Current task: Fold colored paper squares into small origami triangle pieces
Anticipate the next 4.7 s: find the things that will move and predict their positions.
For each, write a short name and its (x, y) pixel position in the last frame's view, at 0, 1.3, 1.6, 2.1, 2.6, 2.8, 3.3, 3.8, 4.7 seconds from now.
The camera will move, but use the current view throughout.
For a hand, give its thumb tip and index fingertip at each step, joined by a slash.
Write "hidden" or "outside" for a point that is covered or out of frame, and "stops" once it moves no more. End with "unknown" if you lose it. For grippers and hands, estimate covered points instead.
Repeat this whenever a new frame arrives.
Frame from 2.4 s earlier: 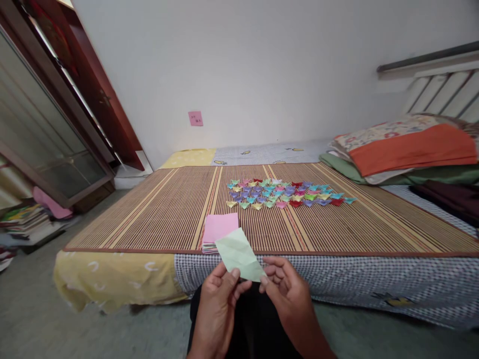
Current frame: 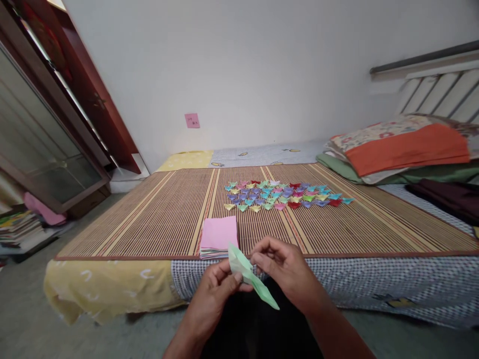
light green origami paper: (250, 275) (245, 274) (253, 272) (263, 284) (260, 283) (260, 289) (255, 283) (250, 284) (248, 292)
left hand: (248, 270)/(256, 263) (243, 268)/(247, 256) (243, 272)/(234, 241) (258, 276)/(267, 279) (246, 272)/(251, 255) (254, 279)/(263, 271) (243, 272)/(255, 268) (250, 274)/(247, 280) (248, 277)/(239, 287)
right hand: (252, 256)/(254, 264) (266, 263)/(255, 258) (263, 258)/(267, 265) (259, 261)/(260, 266) (259, 262)/(266, 273) (260, 258)/(259, 269) (264, 281)/(259, 278) (255, 273)/(261, 285) (255, 276)/(266, 291)

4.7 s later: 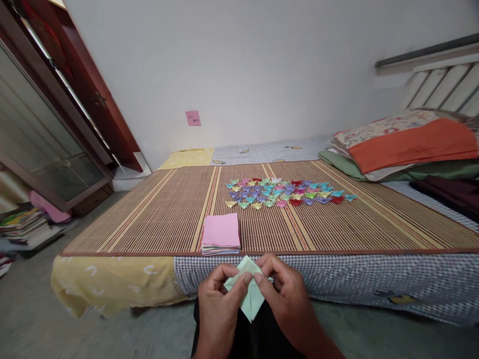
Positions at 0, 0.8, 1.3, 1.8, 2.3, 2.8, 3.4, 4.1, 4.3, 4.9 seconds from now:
light green origami paper: (249, 287) (254, 295) (255, 293) (260, 300) (259, 276) (253, 254) (251, 277) (249, 275) (249, 275) (251, 284)
left hand: (249, 272)/(240, 282) (254, 278)/(246, 276) (256, 278)/(249, 293) (254, 283)/(249, 306) (265, 284)/(258, 274) (252, 277)/(247, 266) (241, 271)/(247, 273) (253, 276)/(244, 261) (256, 277)/(253, 281) (256, 287)/(251, 278)
right hand: (256, 271)/(267, 286) (257, 279)/(261, 279) (256, 277)/(255, 276) (257, 268)/(262, 279) (262, 254)/(264, 261) (261, 261)/(265, 264) (264, 283)/(257, 262) (260, 272)/(269, 289) (260, 274)/(268, 289) (258, 276)/(263, 289)

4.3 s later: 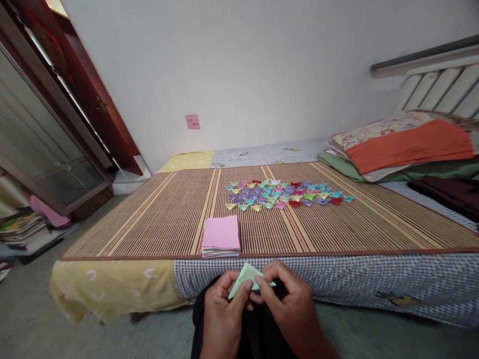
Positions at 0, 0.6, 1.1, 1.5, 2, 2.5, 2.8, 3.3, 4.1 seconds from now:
light green origami paper: (249, 277) (252, 286) (252, 286) (253, 285) (253, 286) (246, 274) (246, 275) (245, 275) (262, 278)
left hand: (256, 278)/(254, 283) (256, 289)/(251, 280) (257, 289)/(248, 282) (262, 288)/(259, 290) (262, 287)/(259, 298) (249, 277)/(244, 293) (249, 277)/(245, 294) (250, 276)/(245, 295) (254, 281)/(257, 291)
right hand: (260, 275)/(268, 291) (258, 278)/(263, 290) (259, 276)/(265, 286) (261, 276)/(268, 285) (260, 275)/(267, 286) (253, 278)/(256, 289) (251, 280)/(256, 296) (258, 276)/(261, 290) (261, 266)/(265, 282)

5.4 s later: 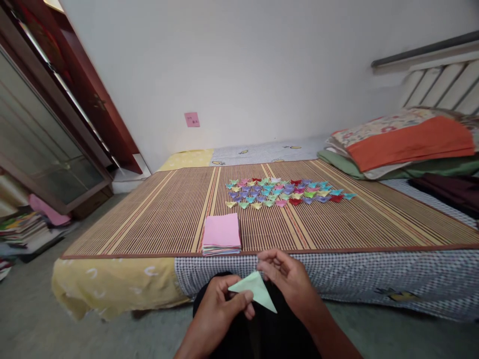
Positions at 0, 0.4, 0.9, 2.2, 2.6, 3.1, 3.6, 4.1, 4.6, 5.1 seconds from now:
light green origami paper: (254, 289) (257, 282) (256, 283) (253, 283) (253, 282) (251, 286) (246, 280) (246, 281) (247, 286) (250, 286)
left hand: (258, 290)/(253, 307) (256, 285)/(251, 294) (256, 284)/(253, 288) (242, 286)/(231, 269) (243, 288)/(249, 275) (249, 284)/(250, 274) (246, 281)/(245, 267) (251, 283)/(250, 273) (242, 277)/(242, 283) (247, 274)/(245, 282)
right hand: (258, 264)/(257, 267) (255, 268)/(261, 279) (258, 265)/(259, 277) (257, 279)/(242, 268) (260, 280)/(244, 268) (263, 284)/(253, 281) (264, 286)/(246, 274) (257, 281)/(251, 282) (255, 278)/(257, 288) (257, 275)/(262, 288)

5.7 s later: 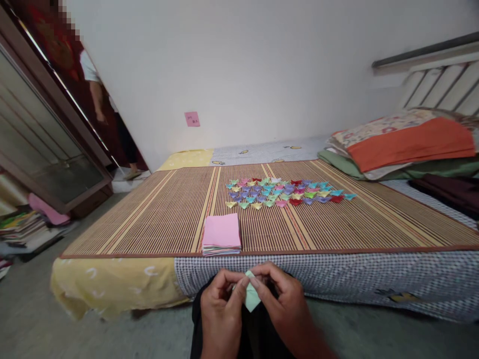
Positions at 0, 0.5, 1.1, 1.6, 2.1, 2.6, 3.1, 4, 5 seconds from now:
light green origami paper: (251, 292) (255, 296) (246, 280) (254, 276) (255, 277) (254, 260) (250, 266) (252, 262) (252, 270)
left hand: (247, 277)/(247, 284) (254, 278)/(250, 287) (246, 269)/(244, 286) (247, 268)/(243, 282) (254, 271)/(247, 279) (255, 267)/(248, 266) (252, 267)/(255, 267) (251, 269)/(248, 269) (248, 270)/(247, 280)
right hand: (253, 279)/(251, 278) (254, 276)/(255, 288) (253, 271)/(255, 284) (252, 270)/(259, 280) (254, 271)/(261, 282) (258, 265)/(260, 273) (260, 269)/(251, 273) (262, 269)/(263, 278) (255, 270)/(253, 268)

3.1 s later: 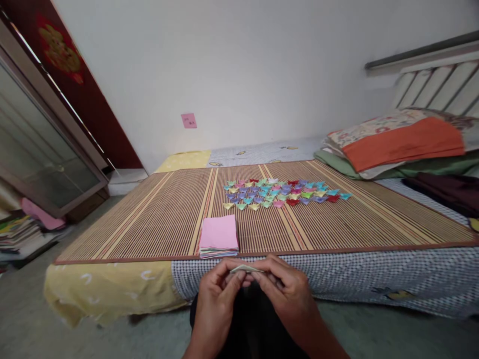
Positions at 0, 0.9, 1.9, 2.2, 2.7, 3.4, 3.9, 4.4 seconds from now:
light green origami paper: (246, 269) (248, 265) (248, 273) (248, 279) (254, 284) (248, 276) (255, 282) (253, 279)
left hand: (248, 270)/(251, 269) (247, 272)/(244, 272) (245, 273)/(243, 283) (255, 275)/(247, 274) (258, 276)/(255, 299) (257, 279)/(254, 295) (256, 282)/(251, 295) (253, 282)/(254, 291)
right hand: (256, 271)/(248, 276) (259, 272)/(259, 281) (251, 273)/(250, 271) (254, 272)/(255, 287) (254, 267)/(261, 287) (254, 279)/(260, 305) (254, 268)/(260, 285) (256, 266)/(249, 272)

